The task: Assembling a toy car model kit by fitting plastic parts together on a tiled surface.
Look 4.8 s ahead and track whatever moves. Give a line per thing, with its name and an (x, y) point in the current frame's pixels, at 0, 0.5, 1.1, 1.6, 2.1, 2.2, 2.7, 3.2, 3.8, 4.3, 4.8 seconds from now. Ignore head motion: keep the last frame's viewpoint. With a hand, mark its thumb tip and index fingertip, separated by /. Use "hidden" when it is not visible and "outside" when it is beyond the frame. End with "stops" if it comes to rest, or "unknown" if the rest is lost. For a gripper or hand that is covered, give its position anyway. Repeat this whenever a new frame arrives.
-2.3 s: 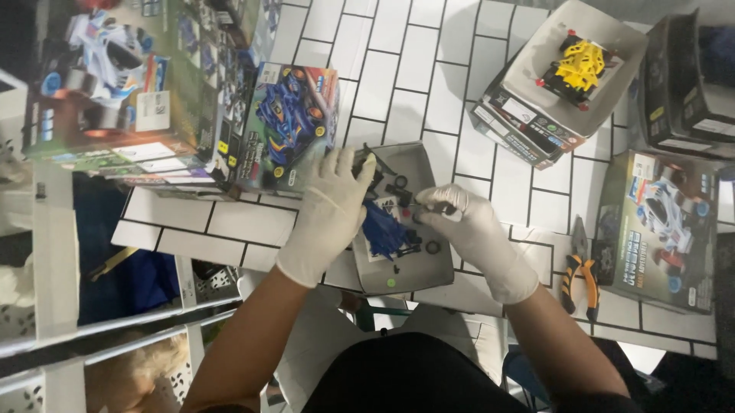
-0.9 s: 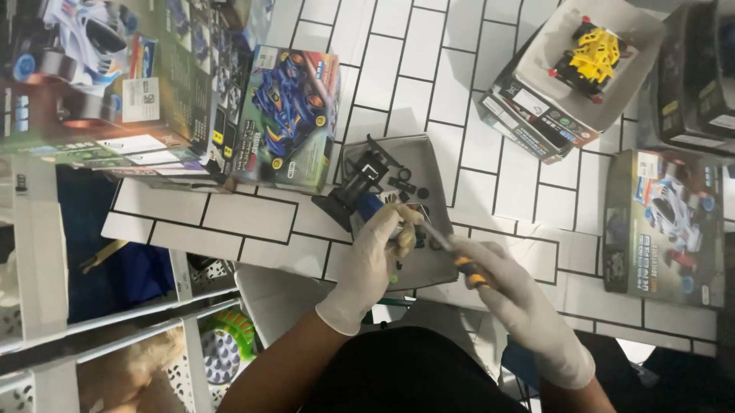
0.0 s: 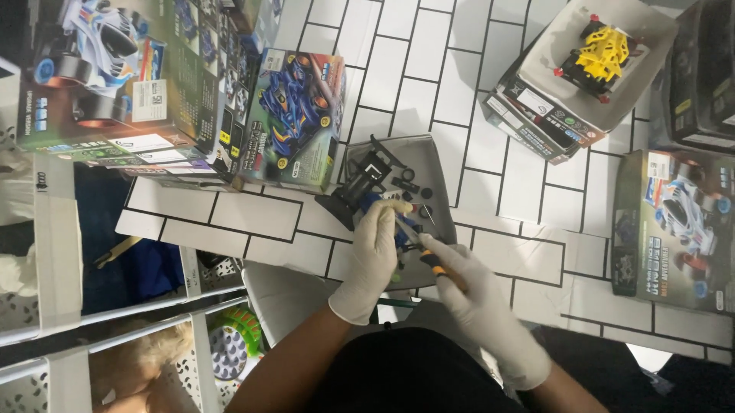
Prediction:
orange-handled pliers: (426, 251) (430, 242) (498, 213) (504, 242) stops
black plastic car chassis: (359, 184) (359, 184) (362, 173) (396, 216) (376, 203) (370, 203) (367, 205) (355, 203) (366, 200) (379, 204) (408, 209)
left hand: (387, 209)/(407, 211) (393, 202)/(410, 186) (357, 209)/(342, 159) (361, 240)/(392, 184) (357, 198)/(389, 175) (345, 188)/(398, 163) (367, 199)/(391, 179) (324, 173)/(382, 182) (340, 174)/(368, 182) (367, 174)/(372, 183) (369, 217)/(362, 208)
right hand: (435, 272)/(425, 237) (442, 268)/(428, 229) (494, 247)/(502, 212) (412, 242)/(394, 184) (382, 249)/(404, 209) (385, 257)/(403, 211) (384, 239)/(378, 227) (392, 234)/(378, 225) (373, 235)/(365, 235) (426, 211)/(419, 197) (454, 220)/(464, 216)

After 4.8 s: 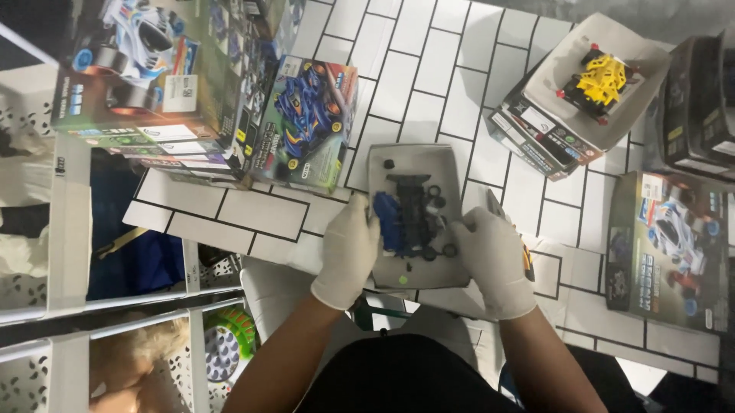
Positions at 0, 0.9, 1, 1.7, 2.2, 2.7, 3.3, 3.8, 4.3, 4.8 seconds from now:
black plastic car chassis: (412, 215) (398, 218) (381, 226) (380, 233) (380, 233) hidden hidden hidden hidden hidden
grey cardboard tray with green dot: (417, 217) (387, 214) (369, 220) (367, 229) (398, 214) (376, 196) hidden hidden hidden hidden
box lid with blue green-wheeled car: hidden (473, 210) (473, 210) (464, 209) (509, 218) (441, 198) (395, 205) (397, 202) (410, 198) (412, 199)
blue car body shell: (389, 221) (367, 218) (349, 226) (370, 206) (370, 206) (370, 206) hidden hidden hidden hidden
left hand: (375, 220)/(368, 211) (356, 209)/(341, 187) (328, 210)/(316, 192) (326, 222)/(322, 204) (365, 200)/(359, 188) (416, 271)/(391, 206) (372, 282)/(337, 223) (362, 257)/(352, 255) (369, 257)/(356, 261) (371, 260)/(373, 232)
right hand: (455, 228)/(465, 225) (446, 235)/(445, 223) (427, 238)/(415, 224) (418, 224)/(412, 203) (550, 235)/(540, 199) (497, 216)/(481, 206) (434, 237)/(446, 210) (429, 277)/(415, 238) (436, 277)/(431, 244) (440, 285)/(426, 245)

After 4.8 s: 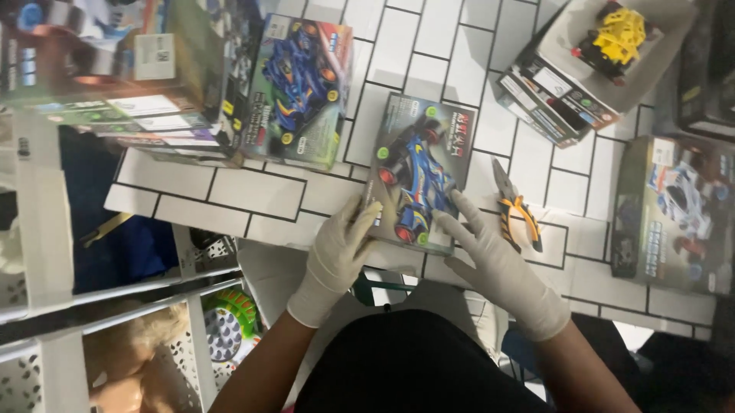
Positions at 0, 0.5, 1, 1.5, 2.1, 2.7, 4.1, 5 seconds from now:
box lid with blue green-wheeled car: (419, 172) (421, 174) (418, 171) (414, 160) (413, 158) (413, 159) (374, 108) (294, 79)
left hand: (374, 237)/(376, 208) (377, 235)/(376, 211) (377, 237)/(379, 211) (384, 237)/(378, 205) (389, 232)/(387, 205) (421, 238)/(435, 191) (353, 195)/(330, 143) (363, 154)/(328, 114)
right hand: (447, 261)/(433, 220) (452, 250)/(443, 225) (446, 255)/(440, 228) (445, 233)/(467, 204) (436, 235)/(465, 206) (460, 231)/(475, 196) (389, 200)/(401, 156) (556, 120)/(556, 103)

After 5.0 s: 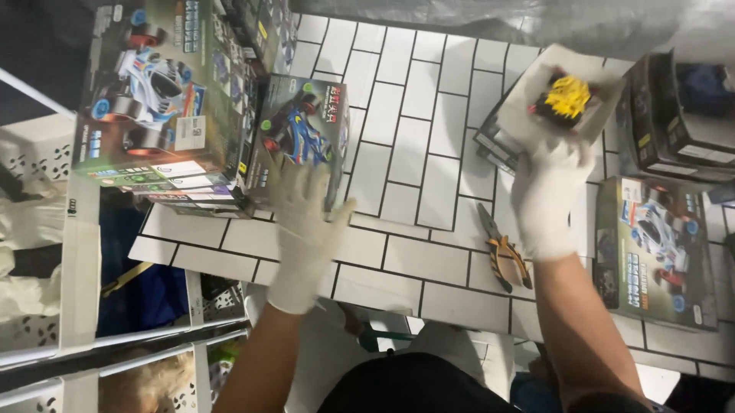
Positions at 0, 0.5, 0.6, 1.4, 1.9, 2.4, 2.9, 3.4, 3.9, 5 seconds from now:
grey cardboard tray with red sticker sheet: (560, 103) (403, 229) (397, 232) (395, 239) stops
yellow car body shell: (567, 98) (404, 228) (399, 237) (397, 249) (395, 251) (395, 252) (395, 261) (392, 252) (391, 244) (365, 240)
black car chassis with motor: (557, 109) (402, 234) (397, 241) (394, 250) (394, 252) (394, 252) (394, 262) (390, 254) (391, 254) (358, 246)
left hand: (357, 199)/(326, 167) (386, 261)/(371, 235) (382, 262)/(365, 249) (407, 291)/(402, 250) (407, 291)/(399, 250) (407, 292)/(399, 252) (403, 292)/(400, 260) (403, 290)/(398, 259) (407, 282)/(397, 238) (371, 239)/(353, 227)
right hand: (523, 164)/(521, 150) (412, 305)/(395, 293) (397, 314)/(397, 300) (409, 214)/(418, 212) (410, 215)/(408, 210) (398, 213)/(390, 198) (371, 218)/(380, 210) (378, 208)/(368, 199) (403, 247)/(396, 220) (415, 249)/(412, 240)

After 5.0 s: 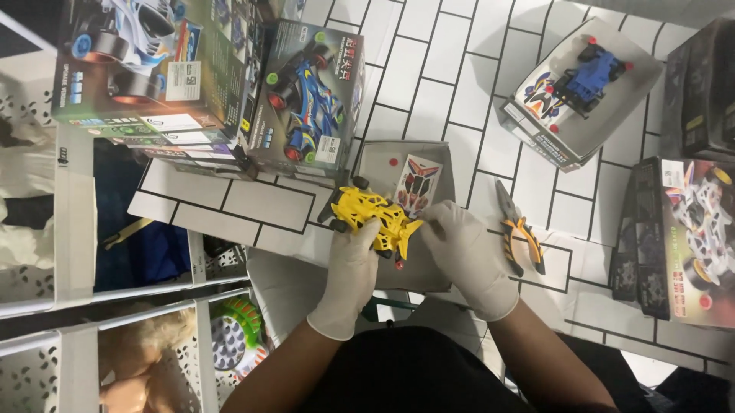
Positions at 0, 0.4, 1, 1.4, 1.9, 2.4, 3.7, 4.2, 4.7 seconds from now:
yellow car body shell: (374, 218) (368, 217) (366, 201) (357, 198) (384, 207) (373, 199) (387, 204) (387, 207) (423, 203)
black car chassis with motor: (366, 224) (363, 222) (360, 207) (351, 204) (371, 213) (363, 207) (375, 206) (374, 215) (369, 217)
left hand: (381, 217)/(362, 202) (382, 210)/(359, 188) (376, 203)/(352, 185) (362, 186)/(348, 180) (377, 187)/(371, 181) (372, 182)/(367, 180) (407, 208)/(390, 194) (396, 191)/(394, 186) (371, 180)/(370, 195)
right hand: (426, 229)/(423, 220) (419, 230)/(414, 214) (409, 245)/(411, 239) (415, 249)/(413, 228) (412, 231)/(415, 224) (422, 241)/(427, 226) (402, 246)/(409, 224) (396, 255)/(409, 195) (416, 242)/(435, 206)

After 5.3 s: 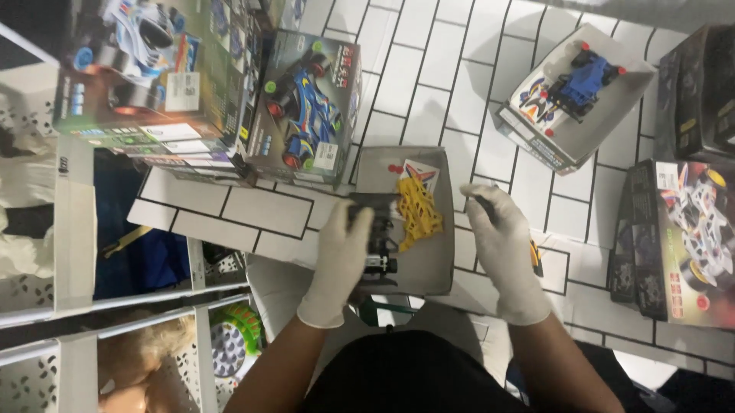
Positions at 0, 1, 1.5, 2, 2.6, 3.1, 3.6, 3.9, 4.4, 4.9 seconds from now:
black car chassis with motor: (374, 237) (389, 232) (387, 223) (391, 224) (392, 231) stops
left hand: (379, 213)/(370, 204) (417, 181)/(414, 166) (376, 215)/(376, 177) (368, 203)/(365, 171) (336, 182)/(335, 160) (400, 202)/(399, 179) (412, 188)/(409, 170) (411, 188)/(409, 170) (375, 189)/(377, 159) (351, 170)/(353, 125)
right hand: (474, 207)/(459, 195) (415, 182)/(416, 172) (397, 207)/(390, 175) (400, 213)/(386, 180) (413, 190)/(408, 191) (391, 193)/(388, 181) (405, 181)/(409, 175) (409, 177)/(407, 168) (417, 174)/(411, 163) (399, 219)/(396, 191)

